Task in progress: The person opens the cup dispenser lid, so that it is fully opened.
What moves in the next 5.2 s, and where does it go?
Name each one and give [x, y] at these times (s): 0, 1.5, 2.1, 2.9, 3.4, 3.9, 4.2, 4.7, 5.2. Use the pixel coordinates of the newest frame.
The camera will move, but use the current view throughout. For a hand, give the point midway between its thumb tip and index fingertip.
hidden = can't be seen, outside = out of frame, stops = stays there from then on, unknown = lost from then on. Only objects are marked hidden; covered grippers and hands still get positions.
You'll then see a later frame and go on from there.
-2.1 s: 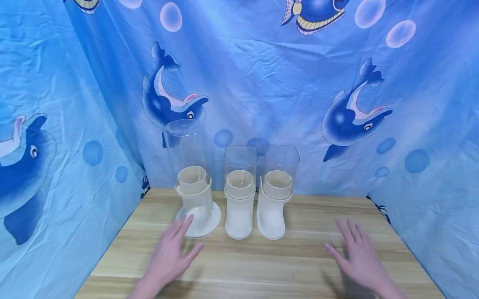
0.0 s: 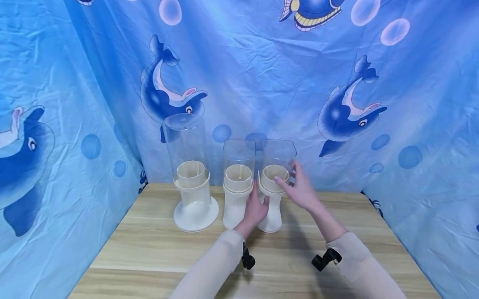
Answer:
cream cup dispenser base: [272, 197] [284, 222] [281, 243] [276, 252] [275, 253] [275, 249] stops
clear plastic dispenser lid: [278, 162] [295, 181] [293, 198] [285, 209] [283, 210] [284, 208] stops
left hand: [258, 189] [267, 204] [262, 224] [257, 233] [255, 234] [255, 238] [257, 241] [258, 242] [259, 238]
right hand: [280, 169] [296, 186] [295, 206] [287, 218] [284, 219] [286, 218] [288, 219] [288, 223] [290, 224]

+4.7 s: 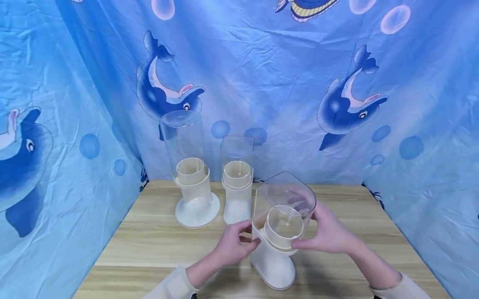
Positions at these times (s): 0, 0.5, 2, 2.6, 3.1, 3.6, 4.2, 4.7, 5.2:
right hand: [286, 219] [288, 220] [290, 220] [285, 221] [287, 217] [282, 191] [272, 203] [275, 201] [272, 198]

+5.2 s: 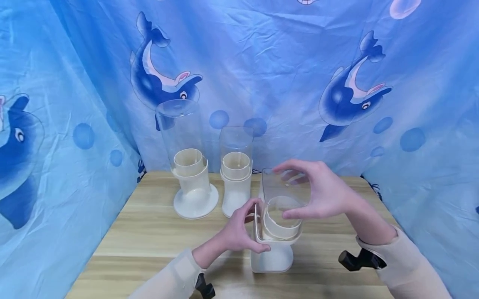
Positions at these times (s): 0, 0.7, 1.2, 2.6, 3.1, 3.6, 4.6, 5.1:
right hand: [273, 194] [281, 214] [281, 215] [282, 209] [289, 195] [285, 183] [266, 192] [271, 193]

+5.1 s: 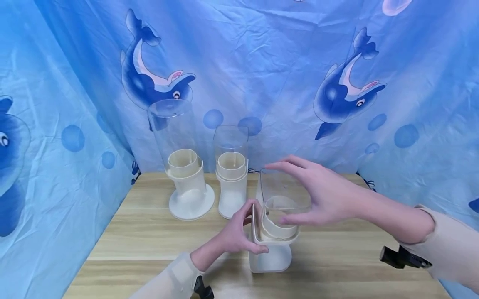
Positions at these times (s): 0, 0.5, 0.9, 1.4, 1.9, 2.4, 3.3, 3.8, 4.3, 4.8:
cream cup dispenser base: [273, 235] [275, 241] [277, 236] [278, 236] [277, 240] stops
clear plastic dispenser lid: [284, 199] [286, 206] [287, 212] [290, 214] [289, 206] [290, 199] [342, 151] [361, 163] [359, 182] [355, 188]
right hand: [267, 194] [263, 202] [259, 208] [263, 211] [264, 205] [268, 194] [339, 125] [360, 139] [361, 158] [355, 169]

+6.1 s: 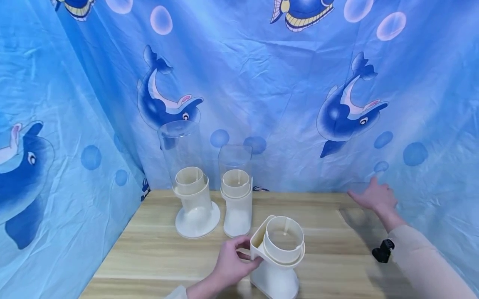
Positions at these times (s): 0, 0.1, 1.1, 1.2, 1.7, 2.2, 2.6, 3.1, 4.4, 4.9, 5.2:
cream cup dispenser base: [278, 257] [275, 257] [266, 250] [265, 246] [267, 230] [268, 221] [270, 216] [268, 210] [266, 205] stops
left hand: [259, 254] [256, 251] [256, 231] [256, 227] [258, 213] [258, 206] [258, 203] [256, 198] [254, 193] [256, 196] [257, 196]

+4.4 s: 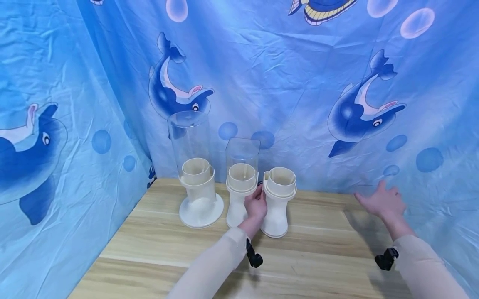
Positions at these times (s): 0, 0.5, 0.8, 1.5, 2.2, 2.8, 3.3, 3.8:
cream cup dispenser with clear cover: [242, 184] [242, 184] [242, 184] [242, 184] [242, 184] [242, 185] [242, 188] [246, 201]
left hand: [260, 188] [262, 192] [262, 192] [233, 203] [223, 188] [226, 186] [225, 186] [227, 199]
right hand: [370, 188] [370, 188] [370, 188] [363, 177] [276, 157] [243, 163] [243, 167] [251, 179]

